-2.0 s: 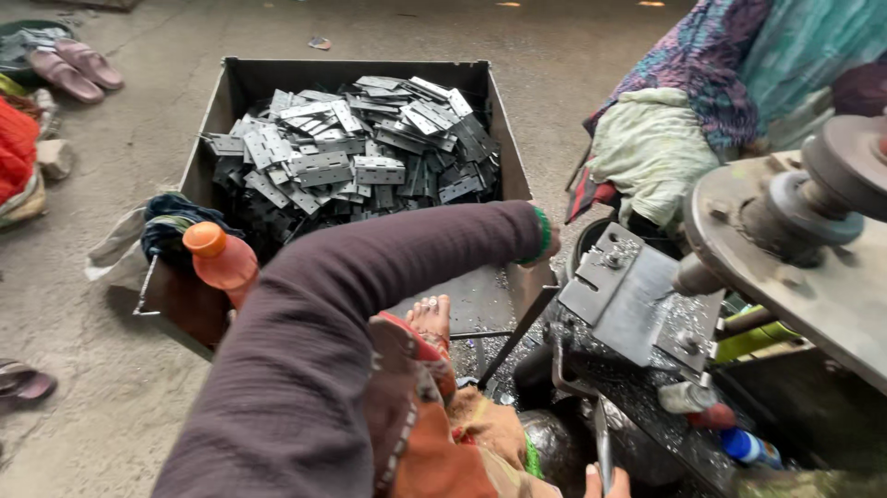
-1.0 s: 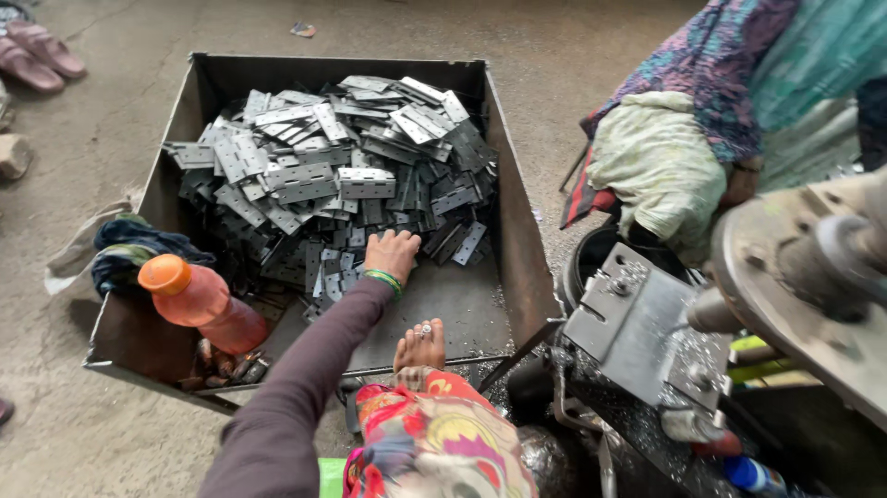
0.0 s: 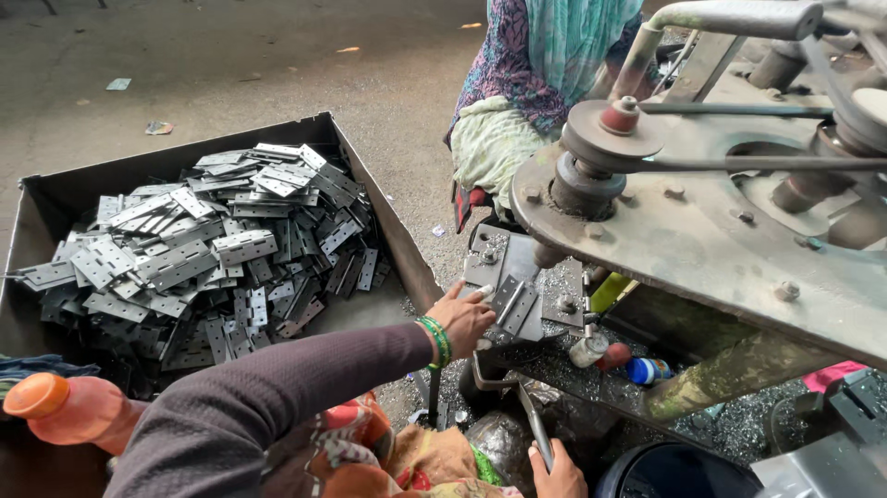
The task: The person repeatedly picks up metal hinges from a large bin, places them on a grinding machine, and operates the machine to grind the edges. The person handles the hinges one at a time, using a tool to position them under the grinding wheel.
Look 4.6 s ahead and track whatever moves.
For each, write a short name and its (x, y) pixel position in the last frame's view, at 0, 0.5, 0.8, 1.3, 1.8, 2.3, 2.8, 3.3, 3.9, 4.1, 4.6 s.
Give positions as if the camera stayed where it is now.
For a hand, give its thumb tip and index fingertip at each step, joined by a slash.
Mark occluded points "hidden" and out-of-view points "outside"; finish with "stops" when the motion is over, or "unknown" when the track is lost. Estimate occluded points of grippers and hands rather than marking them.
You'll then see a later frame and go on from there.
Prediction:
steel butt hinge: (514, 304) (526, 310) (532, 316) (538, 312) (536, 308) (532, 332) (476, 297) (476, 308) (492, 284) (482, 308) (521, 314)
metal machine lever handle: (535, 422) (546, 422) (560, 407) (552, 421) (551, 420) (543, 414) stops
left hand: (470, 338)/(489, 319) (527, 335)/(515, 310) (534, 346)/(519, 314) (534, 330)/(514, 323) (533, 349)/(514, 311) (520, 339)/(533, 299) (476, 330)/(480, 287) (485, 343)/(467, 296) (472, 323)/(493, 298) (487, 354)/(494, 309) (517, 343)/(508, 309)
right hand: (532, 450)/(539, 444) (545, 448)/(559, 454) (555, 420)/(576, 419) (551, 444)/(565, 449) (547, 437)/(560, 441) (539, 431)/(550, 432) (534, 431)/(545, 426) (536, 433)/(547, 429) stops

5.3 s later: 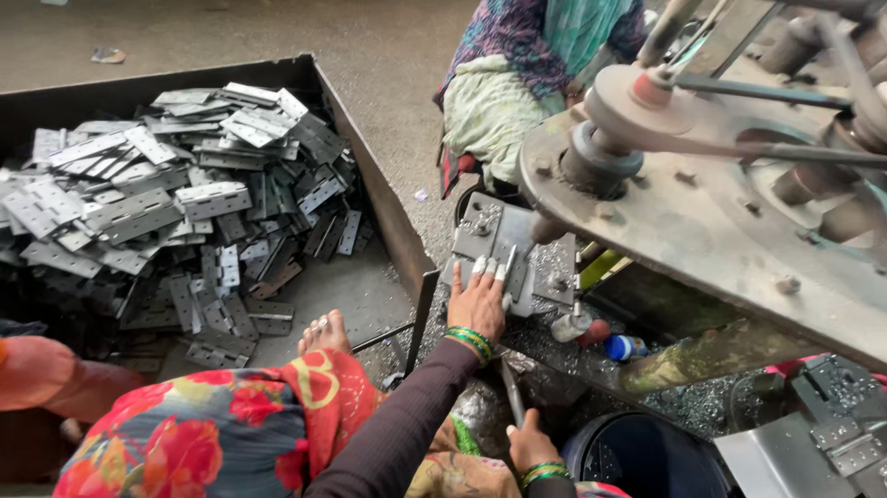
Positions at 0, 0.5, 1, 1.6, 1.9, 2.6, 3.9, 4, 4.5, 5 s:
steel butt hinge: (509, 271) (513, 272) (510, 273) (513, 264) (515, 259) (517, 245) (516, 238) (515, 238) (518, 234) (512, 290)
metal machine lever handle: (513, 394) (516, 393) (519, 383) (522, 378) (515, 395) (519, 389) (524, 382) stops
left hand: (500, 298)/(498, 267) (497, 298)/(500, 274) (493, 301)/(497, 284) (500, 286)/(505, 265) (502, 282)/(508, 263) (503, 265)/(512, 242) (502, 262)/(506, 265) (501, 265)/(504, 267) (518, 270)/(508, 239) (488, 299)/(499, 284)
right hand: (509, 430)/(529, 421) (512, 421)/(529, 414) (519, 412)/(537, 408) (524, 410)/(544, 405) (513, 421)/(532, 413) (520, 424)/(542, 408) (529, 411)/(545, 409) (525, 417)/(540, 414) (528, 411)/(544, 405) (522, 397)/(536, 391)

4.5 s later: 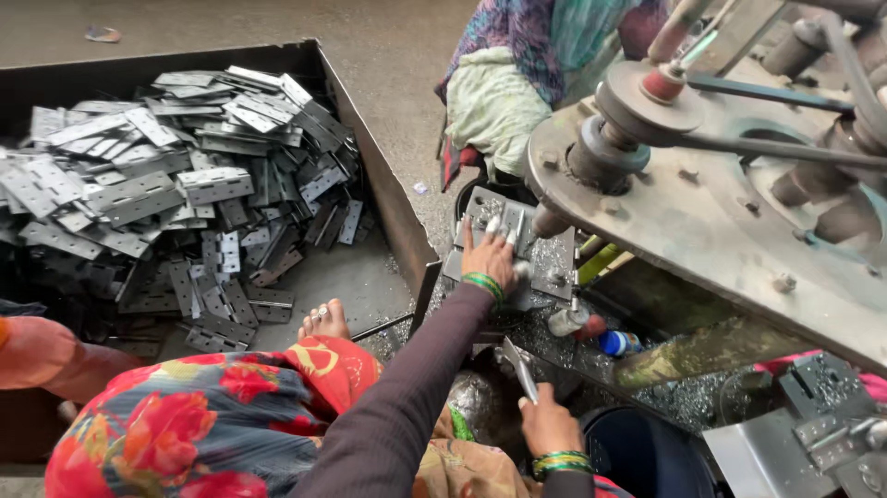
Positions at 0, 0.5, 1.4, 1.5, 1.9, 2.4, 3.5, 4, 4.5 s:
steel butt hinge: (518, 228) (512, 283) (514, 270) (513, 265) (514, 269) (512, 280) (512, 264) stops
left hand: (517, 264)/(508, 233) (487, 291)/(498, 276) (518, 301)/(511, 263) (510, 298)/(500, 268) (506, 299)/(499, 287) (524, 311)/(494, 279) (513, 298)/(499, 264) (506, 299)/(501, 280) (497, 291)/(497, 280)

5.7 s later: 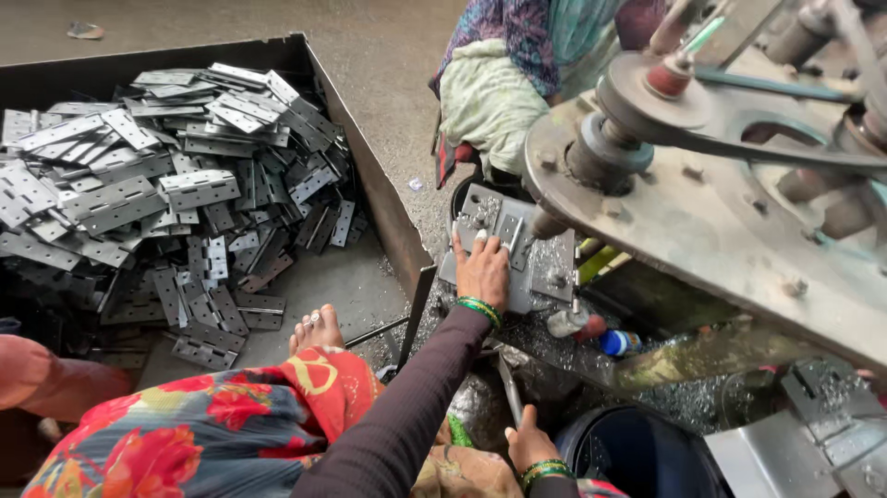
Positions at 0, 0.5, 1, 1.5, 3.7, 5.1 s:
steel butt hinge: (516, 241) (515, 230) (513, 230) (511, 205) hidden hidden
steel butt hinge: hidden hidden hidden hidden (299, 280) (510, 284)
metal machine lever handle: (510, 389) (507, 392) (505, 391) (514, 380) (523, 381) (526, 367)
left hand: (497, 263)/(501, 260) (502, 256)/(505, 252) (501, 263)/(501, 254) (505, 263)/(500, 239) (293, 284)/(290, 268) (509, 319)/(498, 272)
right hand: (509, 421)/(529, 406) (507, 427)/(526, 414) (507, 420)/(526, 404) (515, 407)/(529, 400) (516, 396)/(529, 386) (528, 387)/(546, 385)

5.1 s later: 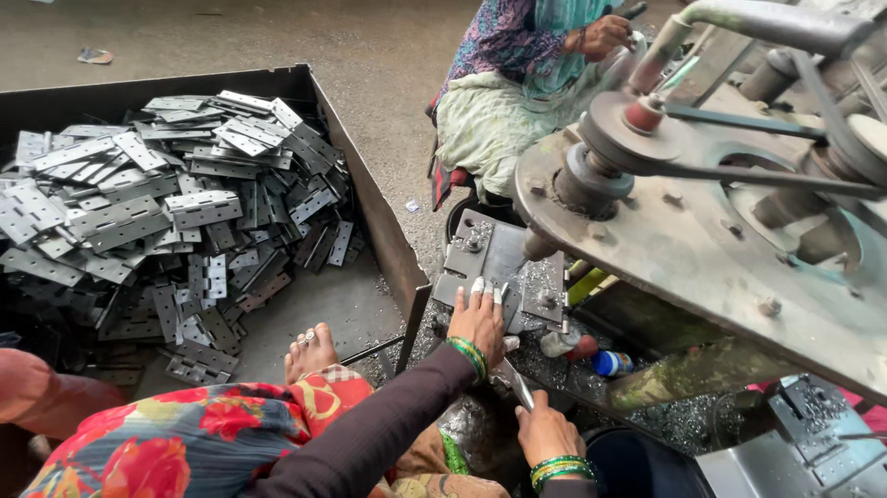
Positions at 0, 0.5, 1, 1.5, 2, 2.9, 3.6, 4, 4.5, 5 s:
steel butt hinge: (503, 304) (502, 296) (505, 292) (504, 291) (503, 288) (504, 280) (505, 266) (508, 263) (508, 253) (497, 306)
metal machine lever handle: (520, 387) (515, 404) (521, 395) (514, 399) (503, 416) (515, 395) (510, 396) (508, 402) (498, 414) (511, 394)
left hand: (503, 338)/(492, 293) (496, 316)/(493, 280) (499, 323)/(495, 290) (502, 321)/(497, 283) (498, 311)/(496, 284) (490, 308)/(495, 283) (492, 286)/(495, 271) (497, 280)/(498, 272) (496, 269)/(505, 260) (494, 336)/(492, 307)
right hand: (521, 408)/(539, 406) (514, 431)/(529, 422) (524, 428)/(543, 423) (516, 432)/(534, 424) (499, 445)/(518, 429) (518, 423)/(535, 420) (513, 429)/(530, 420) (509, 438)/(530, 420) (496, 451)/(515, 431) (508, 409)/(521, 409)

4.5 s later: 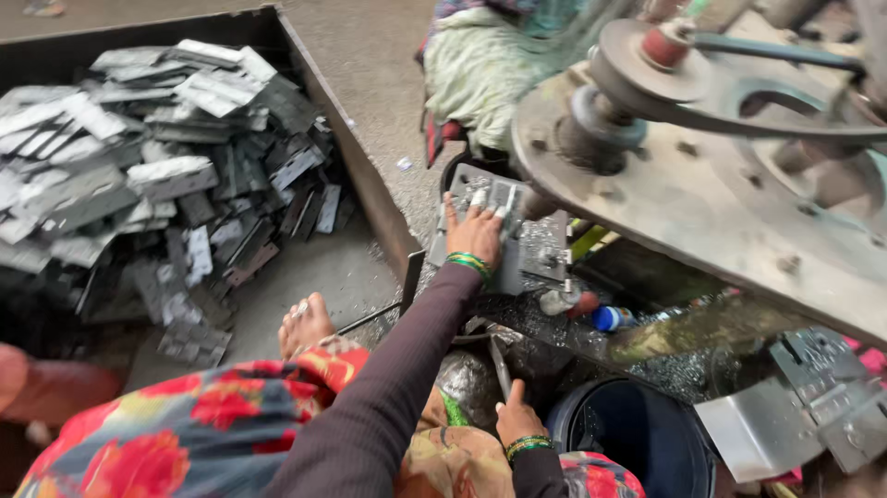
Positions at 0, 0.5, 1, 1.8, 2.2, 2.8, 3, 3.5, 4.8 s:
steel butt hinge: (507, 208) (496, 263) (505, 223) (495, 246) (501, 241) (503, 242) (502, 244) (497, 240) (503, 232)
metal machine lever handle: (500, 368) (513, 350) (499, 352) (515, 342) (511, 359) (508, 360) (517, 347) (505, 361) (514, 354)
left hand: (495, 225)/(504, 215) (494, 294)/(492, 264) (499, 235)/(492, 216) (503, 271)/(488, 240) (490, 275)/(492, 242) (498, 272)/(495, 245) (488, 268)/(490, 252) (480, 271)/(487, 244) (486, 264)/(490, 249)
right hand: (499, 403)/(518, 384) (510, 365)/(523, 364) (497, 373)/(509, 370) (516, 368)/(532, 362) (511, 391)/(530, 375) (509, 392)/(528, 377) (521, 378)/(539, 372) (507, 399)/(525, 384) (517, 389)/(535, 379)

